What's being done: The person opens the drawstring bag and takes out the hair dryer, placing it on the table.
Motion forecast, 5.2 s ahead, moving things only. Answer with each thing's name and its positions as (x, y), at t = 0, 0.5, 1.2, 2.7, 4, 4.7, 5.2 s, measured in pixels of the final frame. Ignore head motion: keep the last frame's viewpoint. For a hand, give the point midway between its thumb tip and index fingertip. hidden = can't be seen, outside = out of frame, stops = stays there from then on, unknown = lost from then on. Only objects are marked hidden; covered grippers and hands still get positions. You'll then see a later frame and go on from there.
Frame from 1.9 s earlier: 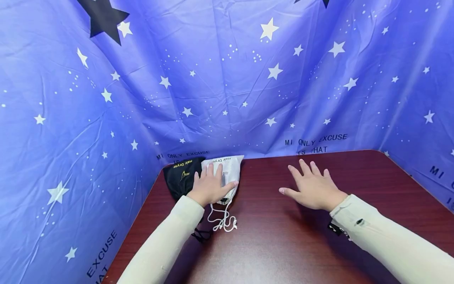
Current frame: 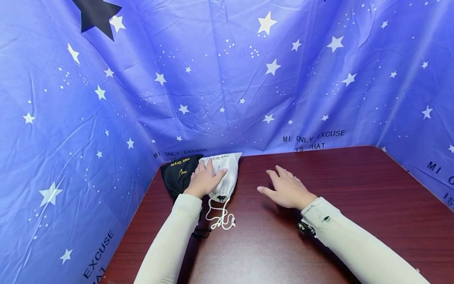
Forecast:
right hand: (270, 180) (266, 182) (254, 183) (236, 183) (234, 190) (237, 191) (241, 193)

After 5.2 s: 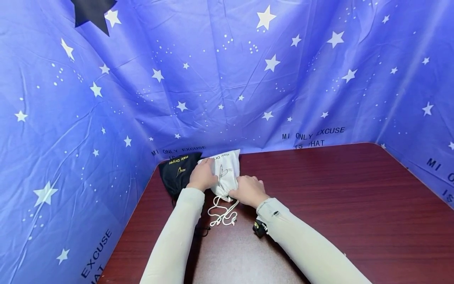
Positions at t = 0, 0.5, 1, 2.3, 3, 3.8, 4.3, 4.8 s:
white drawstring bag: (223, 172) (224, 173) (226, 174) (233, 178) (237, 180) (240, 183) (242, 185) (244, 187)
left hand: (220, 167) (221, 170) (223, 171) (229, 175) (233, 178) (236, 181) (237, 182) (240, 183)
right hand: (240, 192) (241, 192) (244, 193) (253, 192) (258, 201) (262, 206) (264, 207) (267, 210)

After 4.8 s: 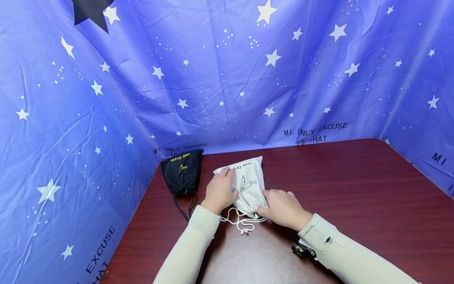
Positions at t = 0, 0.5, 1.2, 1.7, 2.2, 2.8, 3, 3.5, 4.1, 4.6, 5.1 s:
white drawstring bag: (245, 184) (249, 186) (253, 189) (257, 192) (259, 193) (260, 193) (260, 193) (258, 190) stops
left hand: (241, 180) (244, 182) (248, 184) (251, 185) (252, 186) (253, 191) (255, 197) (261, 216) (265, 223) stops
right hand: (269, 207) (272, 209) (276, 210) (279, 213) (282, 216) (285, 212) (286, 217) (285, 225) stops

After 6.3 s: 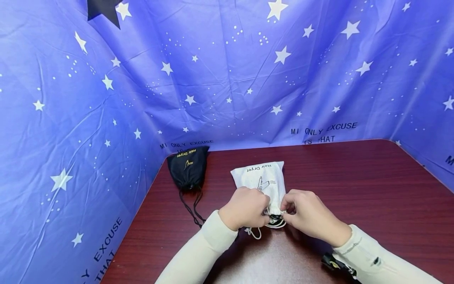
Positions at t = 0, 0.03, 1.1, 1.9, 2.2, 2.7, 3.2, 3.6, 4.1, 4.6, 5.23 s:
left hand: (269, 216) (269, 215) (267, 213) (267, 212) (266, 213) (265, 212) (264, 211) (264, 211) stops
right hand: (290, 214) (290, 214) (293, 210) (294, 208) (295, 207) (295, 207) (295, 207) stops

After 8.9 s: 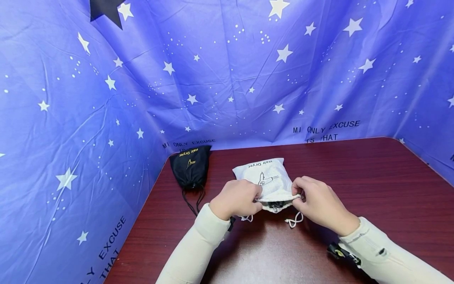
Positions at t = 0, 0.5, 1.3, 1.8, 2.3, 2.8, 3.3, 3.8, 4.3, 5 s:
left hand: (260, 205) (260, 204) (262, 197) (262, 193) (261, 190) (259, 192) (259, 192) (260, 194) stops

